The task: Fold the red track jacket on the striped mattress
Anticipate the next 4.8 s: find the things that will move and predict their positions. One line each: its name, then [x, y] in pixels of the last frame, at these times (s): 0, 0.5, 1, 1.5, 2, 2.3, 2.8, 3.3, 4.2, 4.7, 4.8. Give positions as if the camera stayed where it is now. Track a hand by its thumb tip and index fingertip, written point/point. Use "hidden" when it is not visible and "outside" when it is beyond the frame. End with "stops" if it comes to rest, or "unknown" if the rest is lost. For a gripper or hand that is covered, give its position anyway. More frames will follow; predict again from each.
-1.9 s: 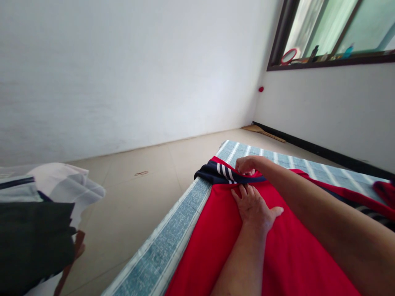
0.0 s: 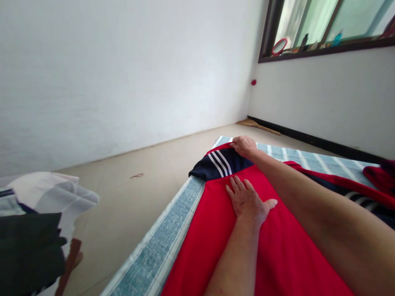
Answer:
red track jacket with navy sleeves: [265, 237] [265, 236] [262, 233] [261, 233] [262, 234] [262, 234] [265, 233] [269, 234] [273, 234] [277, 243] [280, 246]
right hand: [231, 143]/[233, 145] [239, 164]/[240, 162] [255, 156]/[258, 154] [258, 152]/[261, 155] [258, 153]/[262, 154] [259, 154]/[261, 154] [246, 173]/[246, 167] [248, 174]/[252, 166] [244, 177]/[248, 169] [239, 182]/[242, 172] [233, 195]/[236, 180]

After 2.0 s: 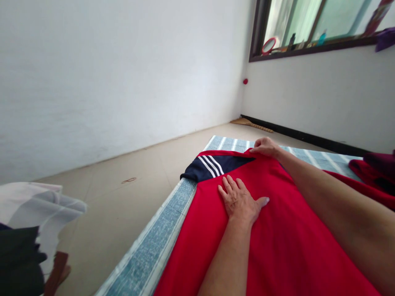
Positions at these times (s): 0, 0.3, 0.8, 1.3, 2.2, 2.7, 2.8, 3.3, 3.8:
red track jacket with navy sleeves: [257, 234] [256, 233] [258, 233] [262, 233] [266, 233] [270, 243] [273, 245] [284, 274] [291, 291]
right hand: [250, 152]/[254, 153] [251, 153]/[254, 153] [239, 173]/[239, 166] [241, 174]/[245, 165] [237, 177]/[240, 169] [231, 183]/[235, 172] [226, 196]/[229, 181] [217, 289]/[222, 239] outside

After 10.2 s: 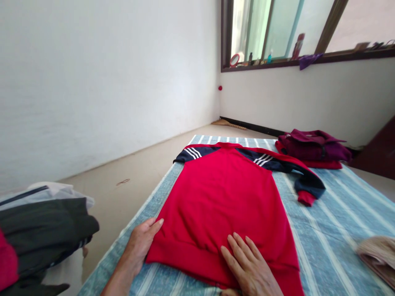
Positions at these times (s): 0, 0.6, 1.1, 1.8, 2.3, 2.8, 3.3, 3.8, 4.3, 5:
right hand: [219, 295]/[220, 249] [220, 295]/[221, 249] [220, 294]/[220, 249] [220, 293]/[221, 249] [220, 294]/[220, 249] [221, 290]/[220, 247] [244, 252]/[243, 224] [259, 230]/[266, 213] [258, 229]/[267, 213] [270, 191]/[272, 195]

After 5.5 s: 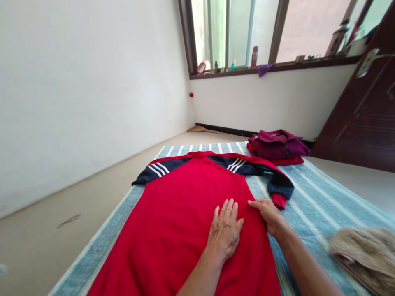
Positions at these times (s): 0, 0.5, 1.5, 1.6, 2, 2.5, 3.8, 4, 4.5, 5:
left hand: [241, 221]/[238, 204] [245, 221]/[238, 202] [244, 220]/[236, 201] [239, 216]/[234, 202] [234, 214]/[237, 214] [235, 216]/[237, 212] [249, 227]/[238, 208] [249, 228]/[238, 208] [248, 228]/[239, 209] [251, 227]/[242, 208]
right hand: [246, 204]/[248, 205] [244, 203]/[243, 203] [245, 202]/[241, 198] [246, 201]/[241, 197] [246, 200]/[241, 196] [246, 199]/[241, 196] [246, 203]/[247, 201] [246, 208]/[248, 205] [254, 231]/[256, 217] unknown

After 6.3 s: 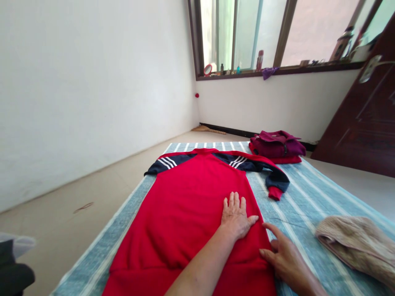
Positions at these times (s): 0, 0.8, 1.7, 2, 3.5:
left hand: [258, 216]/[244, 197] [263, 224]/[247, 203] [267, 240]/[251, 210] [267, 242]/[251, 210] [255, 223]/[246, 201]

